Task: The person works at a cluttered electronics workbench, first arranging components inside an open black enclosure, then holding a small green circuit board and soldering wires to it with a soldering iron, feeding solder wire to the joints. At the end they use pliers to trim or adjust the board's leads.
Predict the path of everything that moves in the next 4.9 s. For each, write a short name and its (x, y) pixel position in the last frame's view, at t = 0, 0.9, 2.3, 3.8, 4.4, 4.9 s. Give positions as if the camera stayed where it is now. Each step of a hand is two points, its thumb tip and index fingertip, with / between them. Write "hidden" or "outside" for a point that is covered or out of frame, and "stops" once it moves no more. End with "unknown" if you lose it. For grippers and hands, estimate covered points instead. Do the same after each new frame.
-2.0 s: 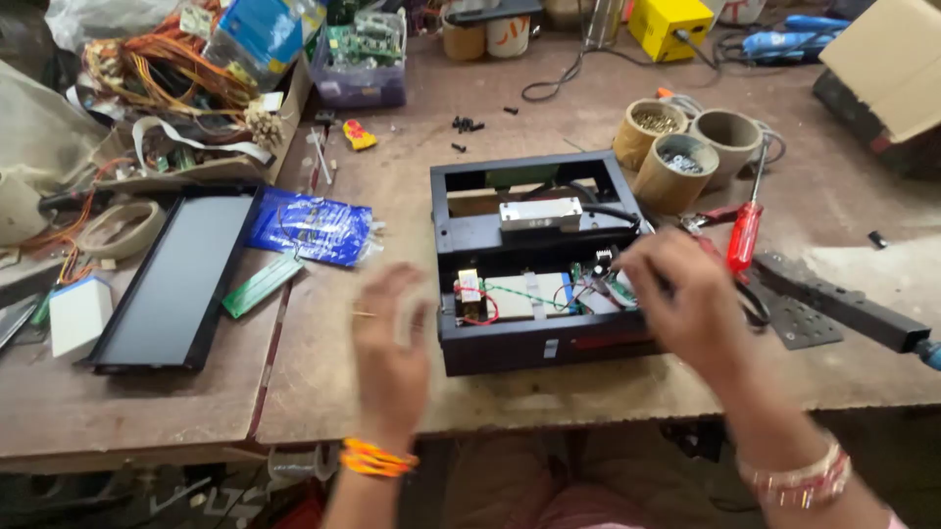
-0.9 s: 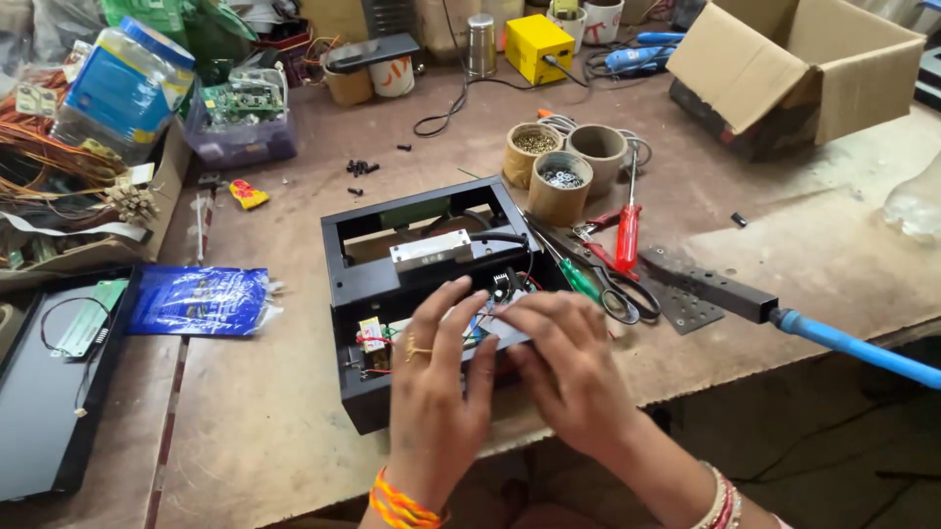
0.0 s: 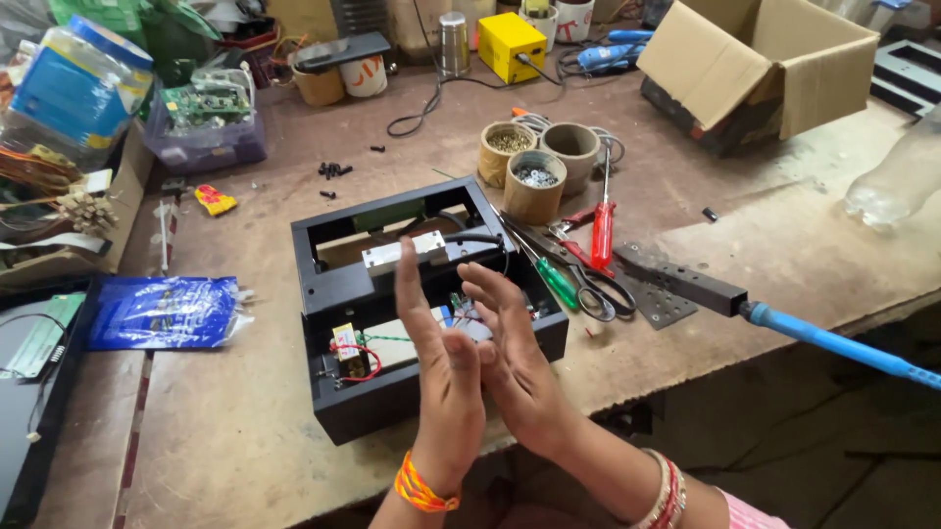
green-handled screwdriver: (554, 281) (539, 270) (523, 211) (520, 239) stops
black-handled scissors: (591, 285) (551, 252) (511, 194) (550, 241) stops
cardboard cup of silver washers: (535, 187) (535, 187) (568, 177) (561, 198) stops
left hand: (447, 337)/(401, 255) (535, 353)/(527, 311) (537, 359)/(529, 325) (444, 391)/(425, 345) (400, 380)/(378, 355) (415, 379)/(400, 354)
right hand: (481, 345)/(475, 267) (556, 288)/(536, 249) (521, 225)/(527, 204) (527, 352)/(520, 306) (488, 354)/(477, 329) (443, 319)/(467, 323)

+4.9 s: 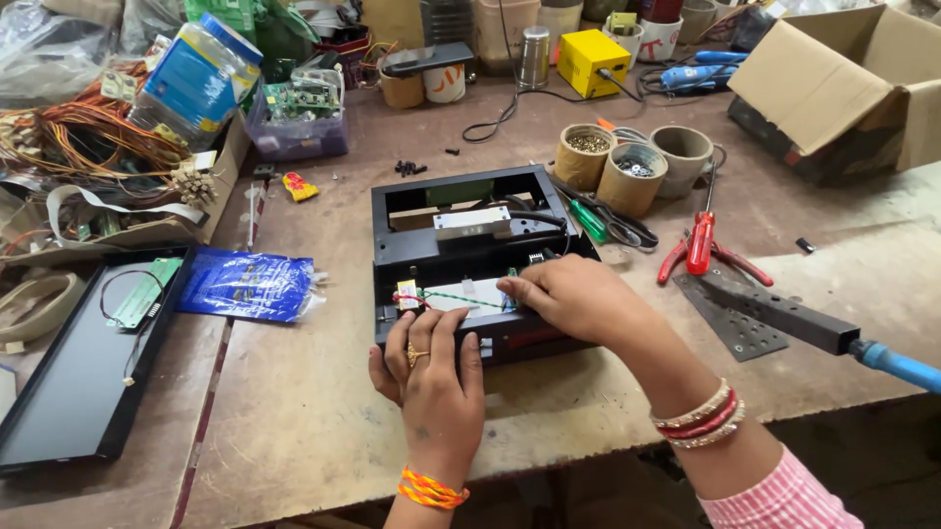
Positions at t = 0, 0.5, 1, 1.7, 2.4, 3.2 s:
left hand: (473, 338)/(461, 313) (471, 345)/(462, 317) (472, 347)/(463, 319) (470, 346)/(460, 318) (484, 352)/(461, 317) (481, 356)/(458, 320)
right hand: (505, 287)/(527, 299) (539, 340)/(535, 303) stops

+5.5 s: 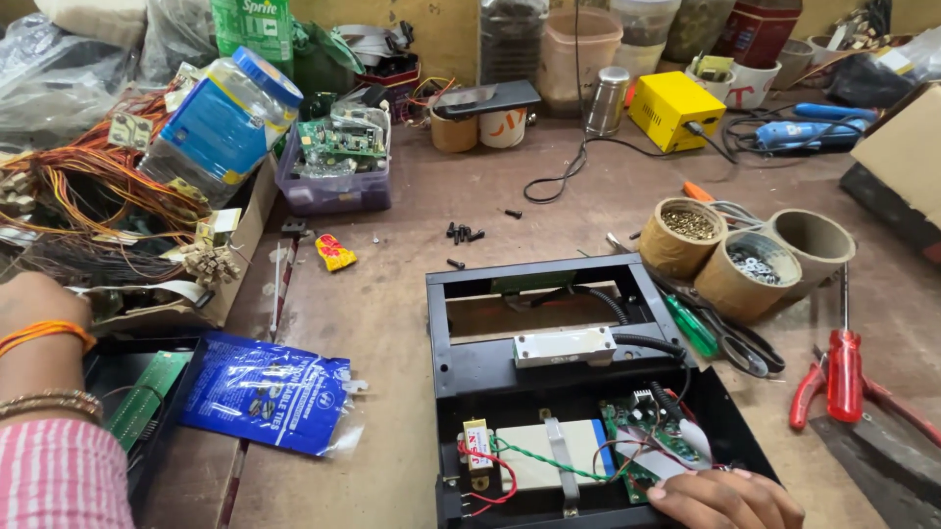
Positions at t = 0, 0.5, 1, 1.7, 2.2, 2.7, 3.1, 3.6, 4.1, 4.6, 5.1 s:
green circuit board with white ribbon cable: (140, 298) (149, 288) (161, 254) (224, 315) stops
left hand: (84, 303)/(54, 308) (86, 289)/(56, 289) (116, 240)/(126, 246) (81, 247)/(80, 244) (53, 294)/(20, 297) unknown

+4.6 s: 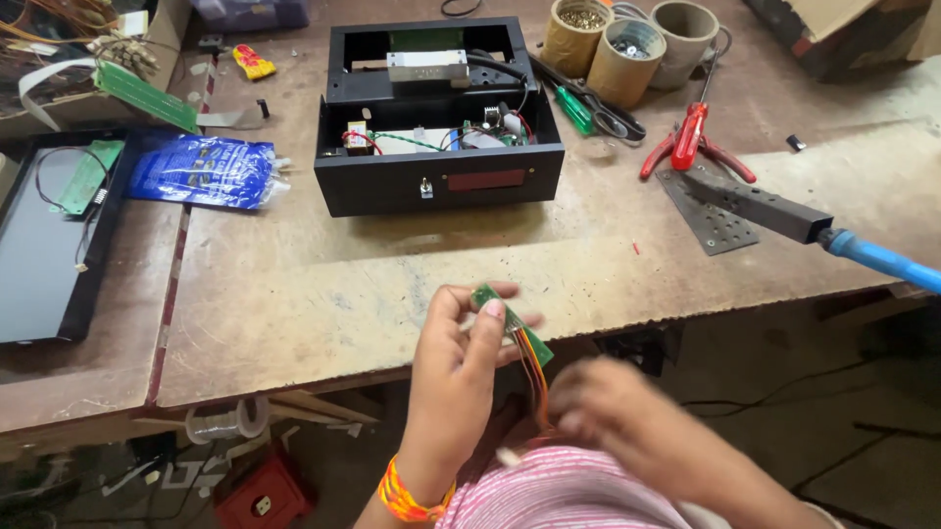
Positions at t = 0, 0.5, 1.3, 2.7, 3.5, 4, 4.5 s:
small green circuit board with multicolored wires: (513, 325) (551, 357) (568, 356) (569, 342) (574, 334) (580, 348) (545, 322)
left hand: (496, 308)/(499, 306) (554, 340)/(559, 340) (557, 384)/(580, 357) (541, 361)/(553, 349) (554, 369)/(559, 361) (556, 382)/(565, 379) (443, 360)/(452, 345)
right hand: (566, 415)/(556, 415) (587, 329)/(583, 301) (592, 338)/(602, 327) (625, 348)/(606, 312) (581, 368)/(592, 286) (612, 329)/(621, 280) (584, 325)/(578, 308)

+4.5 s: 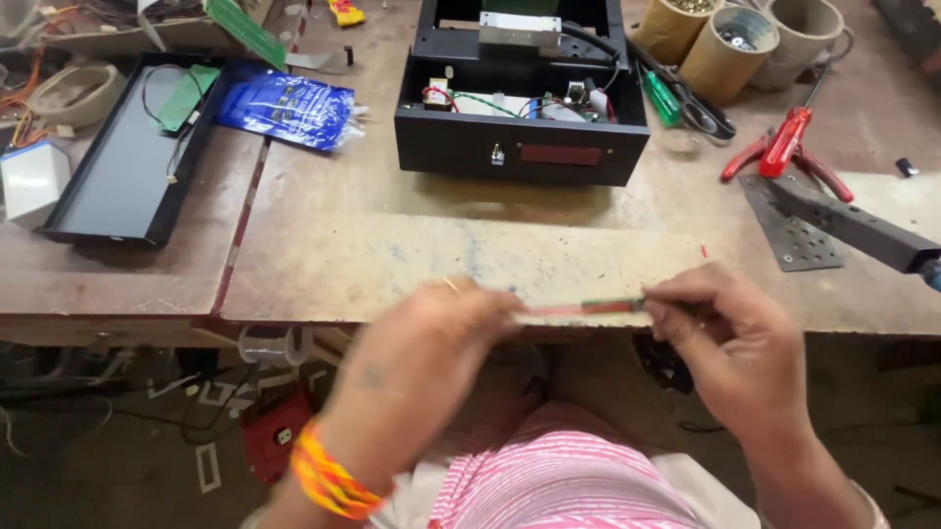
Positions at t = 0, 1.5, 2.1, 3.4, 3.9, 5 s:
small green circuit board with multicolored wires: (615, 306) (630, 286) (626, 292) (605, 300) (606, 301) (604, 293)
blue soldering iron: (932, 275) (932, 275) outside (778, 272) (741, 262) (744, 221)
left hand: (504, 325)/(515, 311) (601, 291)/(599, 280) (598, 298)/(592, 286) (573, 295)/(571, 288) (570, 294)/(570, 288) (572, 306)/(569, 291)
right hand: (651, 317)/(647, 299) outside outside (778, 339)/(793, 312) (754, 334)/(759, 310) (750, 287)/(750, 254)

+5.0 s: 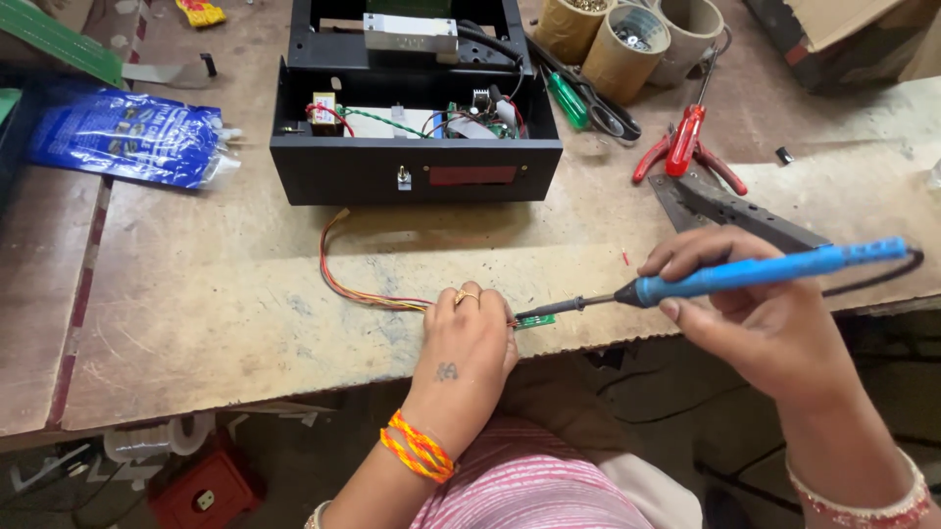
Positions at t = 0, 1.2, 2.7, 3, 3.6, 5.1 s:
small green circuit board with multicolored wires: (532, 319) (527, 318) (526, 326) (524, 326) (522, 326) (580, 339)
blue soldering iron: (679, 285) (669, 297) (676, 311) (667, 311) (661, 310) (681, 334)
left hand: (501, 335)/(497, 321) (494, 331)/(494, 328) (498, 331)/(493, 323) (498, 330)/(491, 321) (494, 332)/(489, 321) (579, 362)/(574, 359)
right hand: (674, 309)/(671, 276) (667, 318)/(659, 294) (670, 329)/(671, 306) (664, 333)/(662, 310) (657, 336)/(650, 312) (626, 349)/(665, 344)

